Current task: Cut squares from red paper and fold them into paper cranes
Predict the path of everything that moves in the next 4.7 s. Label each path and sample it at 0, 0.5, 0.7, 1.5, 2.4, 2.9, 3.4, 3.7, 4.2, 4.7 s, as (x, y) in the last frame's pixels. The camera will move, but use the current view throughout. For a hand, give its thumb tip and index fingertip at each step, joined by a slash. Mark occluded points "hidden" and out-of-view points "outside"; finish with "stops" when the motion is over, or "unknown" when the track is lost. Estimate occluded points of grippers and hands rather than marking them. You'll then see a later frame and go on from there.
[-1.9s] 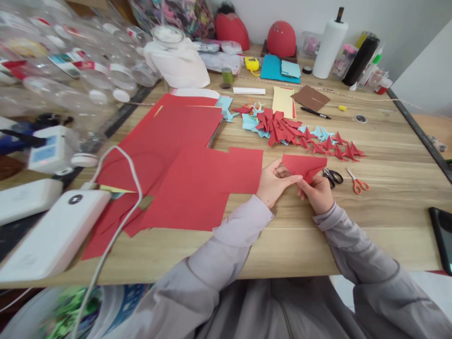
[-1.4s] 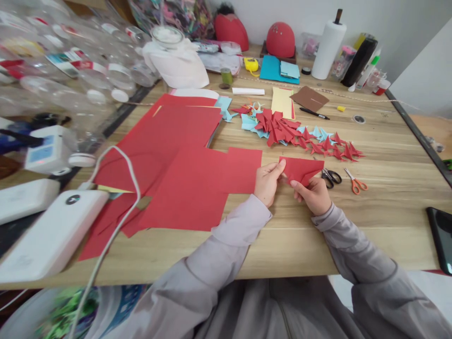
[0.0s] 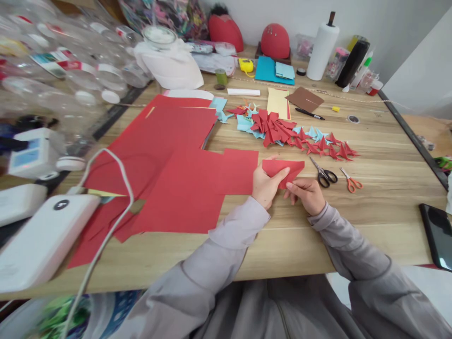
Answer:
small folded red paper square: (285, 169) (286, 166) (290, 165) (292, 164) (298, 166) (291, 177) stops
left hand: (290, 167)/(279, 156) (294, 169)/(288, 170) (290, 164)/(285, 169) (282, 161)/(278, 162) (293, 176)/(292, 169) (283, 168)/(286, 165) (290, 173)/(289, 160) (287, 173)/(291, 166) stops
right hand: (286, 183)/(286, 197) (285, 183)/(292, 189) (289, 179)/(294, 187) (301, 169)/(307, 167) (307, 167)/(311, 160) (305, 168)/(308, 158) (299, 172)/(300, 165) (298, 175)/(297, 166) (297, 175)/(296, 168) (296, 177)/(296, 171)

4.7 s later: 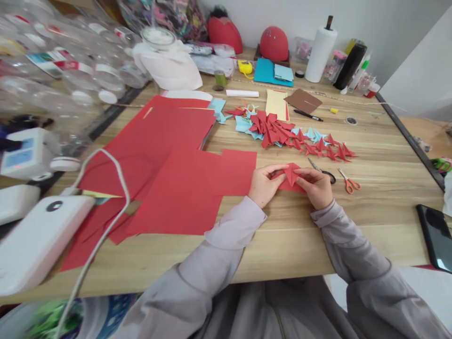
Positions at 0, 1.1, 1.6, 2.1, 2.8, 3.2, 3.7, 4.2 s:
left hand: (287, 175)/(290, 166) (291, 174)/(289, 173) (293, 173)/(291, 173) (291, 173)/(282, 175) (292, 175)/(285, 169) stops
right hand: (294, 178)/(294, 172) (296, 174)/(296, 173) (297, 172)/(300, 176) (294, 173)/(300, 178) (294, 173)/(301, 179) (297, 170)/(297, 177) (297, 172)/(299, 182) (296, 174)/(296, 179)

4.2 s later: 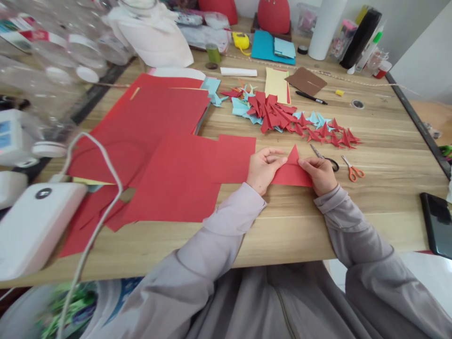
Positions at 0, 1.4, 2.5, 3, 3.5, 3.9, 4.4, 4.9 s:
left hand: (290, 158)/(284, 154) (294, 161)/(288, 156) (296, 166)/(288, 157) (296, 169)/(291, 159) (293, 168)/(293, 157) (294, 171)/(296, 159) (295, 172)/(297, 159) (295, 167)/(294, 159)
right hand: (298, 160)/(298, 166) (294, 164)/(295, 170) (292, 165)/(295, 171) (292, 168)/(293, 171) (296, 166)/(296, 170) (301, 169)/(300, 172) (303, 172)/(299, 173) (299, 161)/(302, 169)

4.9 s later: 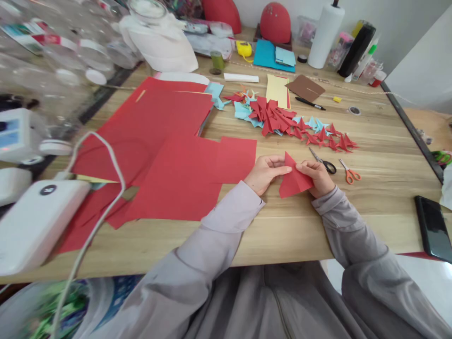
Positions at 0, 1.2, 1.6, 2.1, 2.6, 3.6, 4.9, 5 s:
small folded red paper square: (294, 178) (301, 166) (301, 165) (299, 166) (302, 167) (300, 166) (301, 168) (301, 169)
right hand: (298, 163)/(300, 171) (296, 167)/(297, 164) (302, 159)/(292, 166) (296, 163)/(298, 165) (291, 168)/(296, 161) (294, 167)/(300, 155) (291, 173)/(296, 158) (290, 173)/(295, 158)

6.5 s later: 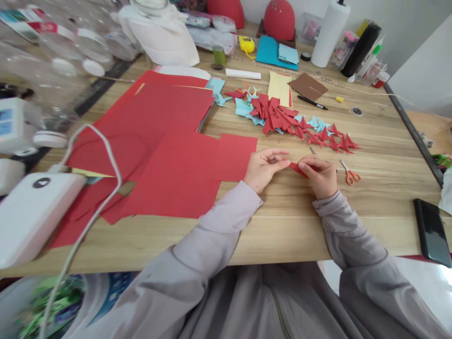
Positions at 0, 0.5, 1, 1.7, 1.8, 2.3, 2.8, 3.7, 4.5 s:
left hand: (293, 163)/(288, 153) (292, 160)/(286, 151) (299, 173)/(294, 155) (297, 167)/(287, 146) stops

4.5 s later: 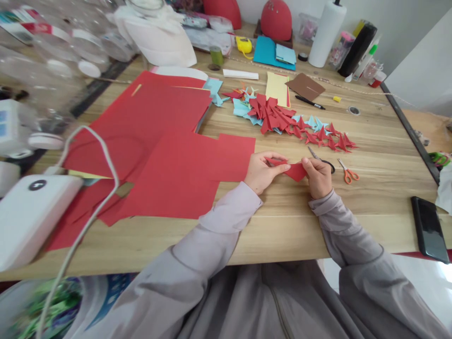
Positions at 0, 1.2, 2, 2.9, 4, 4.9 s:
small folded red paper square: (295, 170) (298, 166) (295, 161) (301, 163) (301, 164) (304, 164)
right hand: (300, 159)/(297, 170) (285, 170)/(289, 173) (293, 162)/(292, 170) (288, 168)/(291, 168) (287, 171)/(292, 168) (291, 168)/(295, 160)

